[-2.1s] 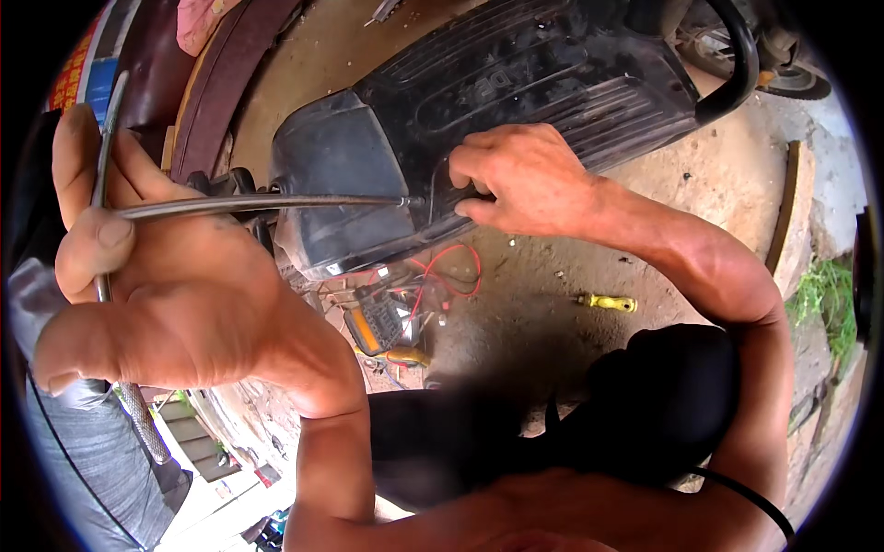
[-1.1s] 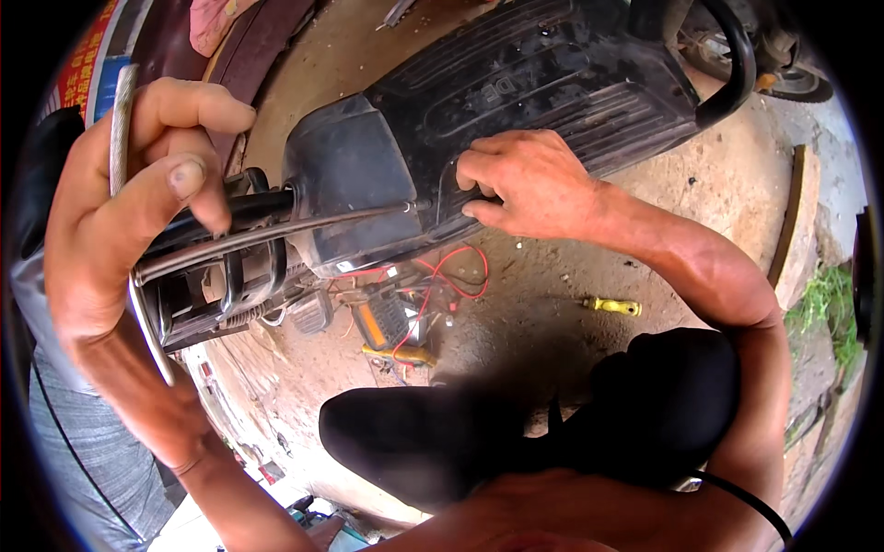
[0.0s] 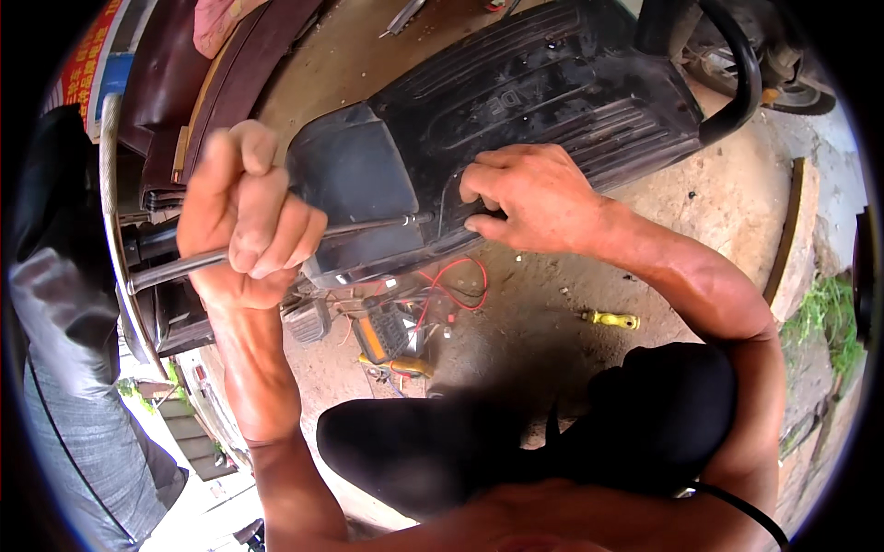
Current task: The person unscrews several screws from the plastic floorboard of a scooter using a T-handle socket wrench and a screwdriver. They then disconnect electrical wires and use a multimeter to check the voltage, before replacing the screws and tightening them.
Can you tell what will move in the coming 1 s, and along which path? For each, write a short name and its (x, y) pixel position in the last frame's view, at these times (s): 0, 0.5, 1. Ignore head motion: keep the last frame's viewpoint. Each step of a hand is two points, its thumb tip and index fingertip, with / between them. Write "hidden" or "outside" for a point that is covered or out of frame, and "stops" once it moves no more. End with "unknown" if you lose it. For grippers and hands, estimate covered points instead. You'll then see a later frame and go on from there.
metal T-handle socket wrench: (214, 257) (236, 171) (218, 260)
left hand: (207, 130)/(261, 146) (235, 89)/(289, 124) (270, 185)/(285, 155)
right hand: (484, 219)/(491, 197) (485, 198)/(509, 182) (170, 290)/(153, 250)

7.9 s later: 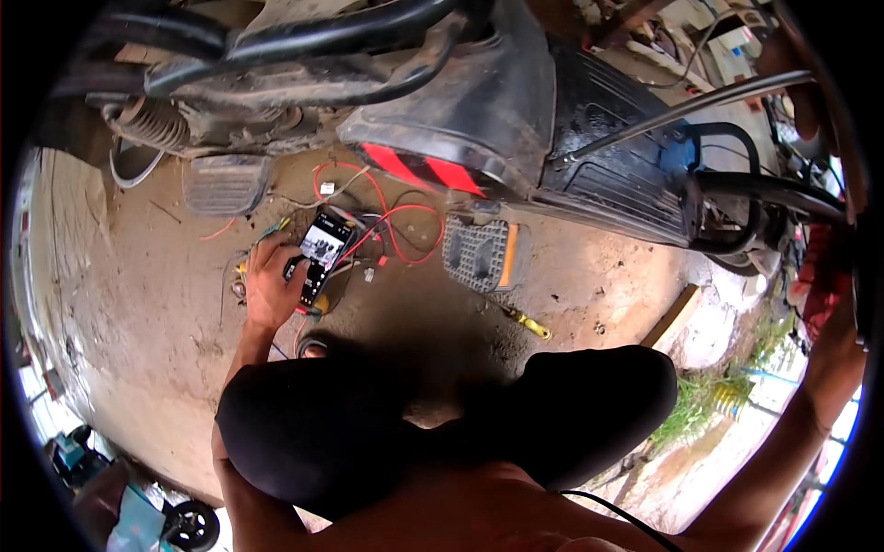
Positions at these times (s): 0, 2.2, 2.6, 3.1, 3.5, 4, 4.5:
metal T-handle socket wrench: (704, 101) (789, 151) (820, 250) (825, 204) (780, 139) (793, 211) (822, 182)
left hand: (311, 263)/(307, 250) (828, 175)/(795, 132) (832, 255)/(819, 181) unknown

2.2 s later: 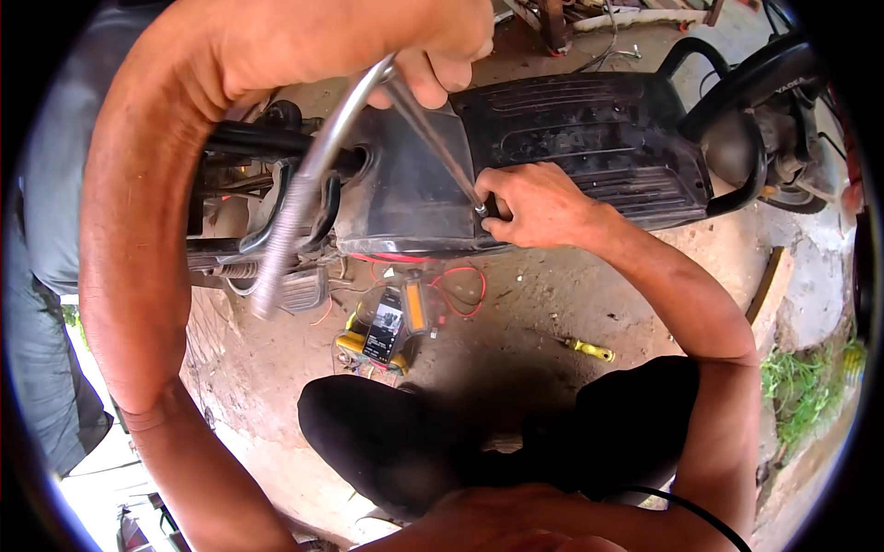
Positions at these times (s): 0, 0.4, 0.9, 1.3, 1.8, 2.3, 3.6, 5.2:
metal T-handle socket wrench: (414, 117) (621, 124) (496, 89) (417, 111) (568, 117) (435, 96) (556, 110) (436, 117)
left hand: (519, 30)/(486, 43) (586, 122)/(539, 48) outside/(463, 4) (523, 3)/(549, 55) (528, 103)/(572, 71) (239, 88)/(395, 28) (485, 62)/(465, 31) (240, 74)/(307, 36)
right hand: (498, 222)/(497, 202) (492, 226)/(489, 203) (504, 225)/(501, 200) (503, 225)/(500, 201) (504, 226)/(500, 202) (497, 224)/(496, 199) (509, 228)/(497, 194) (498, 225)/(483, 189)

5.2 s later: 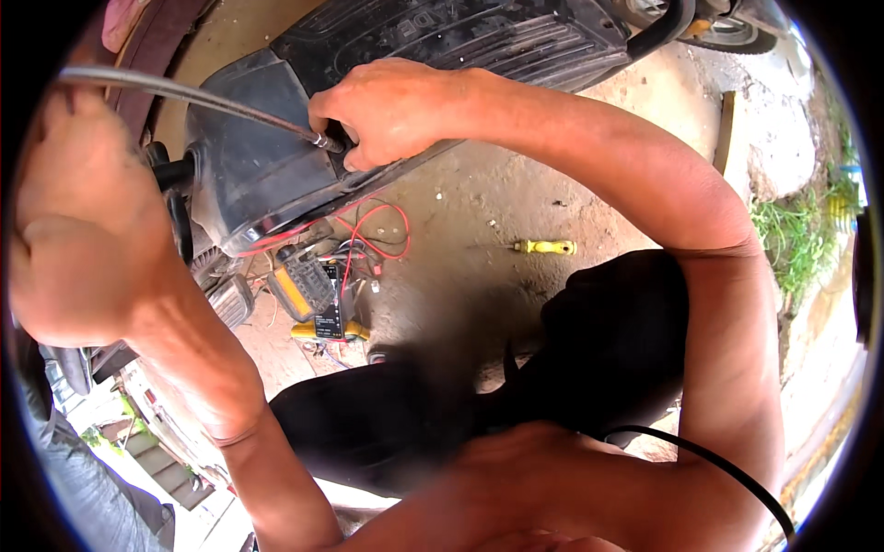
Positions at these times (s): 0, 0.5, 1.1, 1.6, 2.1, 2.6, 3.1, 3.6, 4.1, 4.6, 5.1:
metal T-handle socket wrench: (186, 94) (167, 97) (145, 102) (151, 158) (140, 132) (155, 147) (145, 181) (139, 123) (117, 175) (115, 152) (117, 178)

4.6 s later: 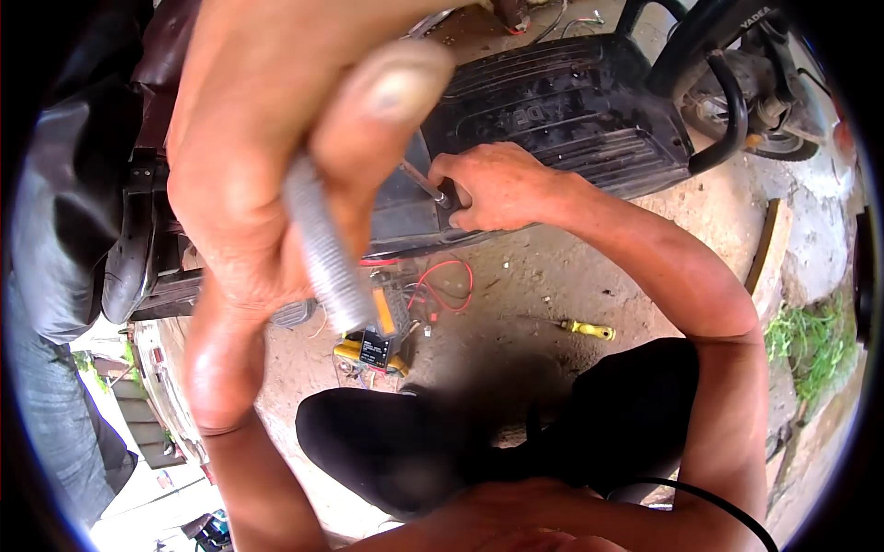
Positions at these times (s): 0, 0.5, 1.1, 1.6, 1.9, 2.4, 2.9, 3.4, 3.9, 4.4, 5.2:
metal T-handle socket wrench: (403, 167) (334, 168) (361, 154) (324, 107) (330, 158) (263, 206) (247, 386) (283, 371) (344, 335) stops
yellow-handled screwdriver: (581, 328) (581, 328) (581, 328) (581, 328) (581, 328) (581, 328) (581, 328) (578, 326) (577, 210) (425, 175) (375, 185)
small black plastic bracket: (450, 195) (448, 194) (449, 192) (452, 192) (450, 191) (446, 198) (554, 271) hidden hidden hidden hidden
left hand: (300, 76)/outside (199, 12)/outside (443, 55)/outside (143, 80)/(190, 53) (207, 4)/outside (101, 66)/(144, 66) (177, 237)/(259, 307) (232, 254)/(308, 301) (295, 225)/(385, 272) (290, 221)/(377, 263) (289, 221)/(379, 264)
right hand: (465, 217)/(446, 181) (468, 219)/(447, 181) (465, 216)/(446, 180) (468, 217)/(448, 180) (468, 218)/(448, 181) (464, 217)/(444, 182) (535, 302)/(520, 268) (594, 333)/(599, 323) (626, 211)/(639, 158) (449, 157)/(457, 122) (420, 160)/(375, 143)

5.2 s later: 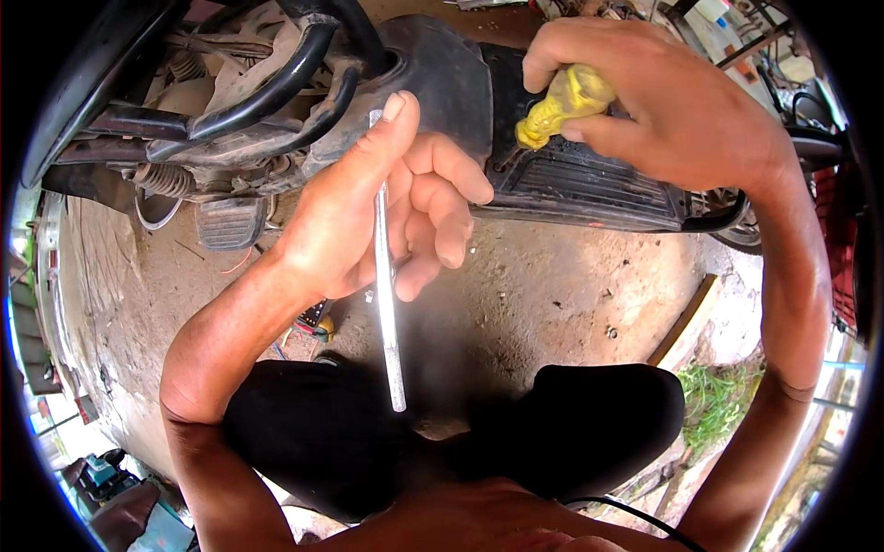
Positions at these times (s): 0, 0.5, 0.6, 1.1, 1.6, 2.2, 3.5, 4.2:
right hand: (586, 120)/(553, 77) (556, 140)/(565, 83) (560, 137)/(568, 66) (528, 107)/(581, 64) (472, 69)/(522, 41) (510, 37)/(560, 8) (526, 67)/(573, 63) (519, 70)/(562, 59)

